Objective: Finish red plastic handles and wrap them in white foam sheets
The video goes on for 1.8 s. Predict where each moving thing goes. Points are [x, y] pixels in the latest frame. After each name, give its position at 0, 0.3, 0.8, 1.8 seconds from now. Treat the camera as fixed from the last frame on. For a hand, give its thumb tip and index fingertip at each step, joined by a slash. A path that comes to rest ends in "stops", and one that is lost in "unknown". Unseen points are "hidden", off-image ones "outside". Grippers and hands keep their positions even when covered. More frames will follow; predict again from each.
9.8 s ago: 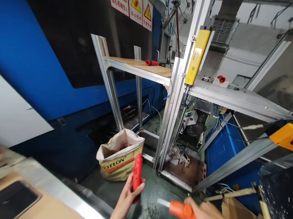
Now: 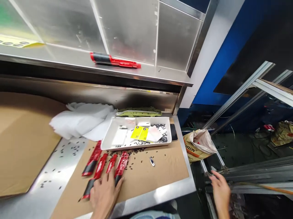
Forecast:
red plastic handle with black grip: [120, 169] [119, 172] [124, 173] [132, 177]
pinkish-white wiping pad: [155, 133] [155, 133] [143, 153] [135, 170]
left hand: [121, 174]/[113, 169] [112, 179]/[108, 172] [120, 173]/[124, 178] [131, 177]/[120, 198]
right hand: [195, 162]/[196, 160] [155, 138]/[157, 131] [141, 153]/[140, 140] [136, 170]/[128, 160]

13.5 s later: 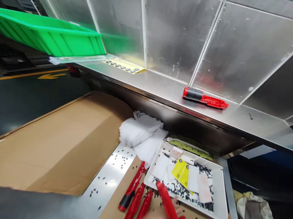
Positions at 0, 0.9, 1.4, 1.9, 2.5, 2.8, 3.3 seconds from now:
white foam sleeve: [149, 148] [155, 162] [168, 198] outside outside outside hidden
left hand: [156, 181]/[160, 178] [152, 175]/[153, 170] [169, 195]/[165, 180] outside outside outside outside

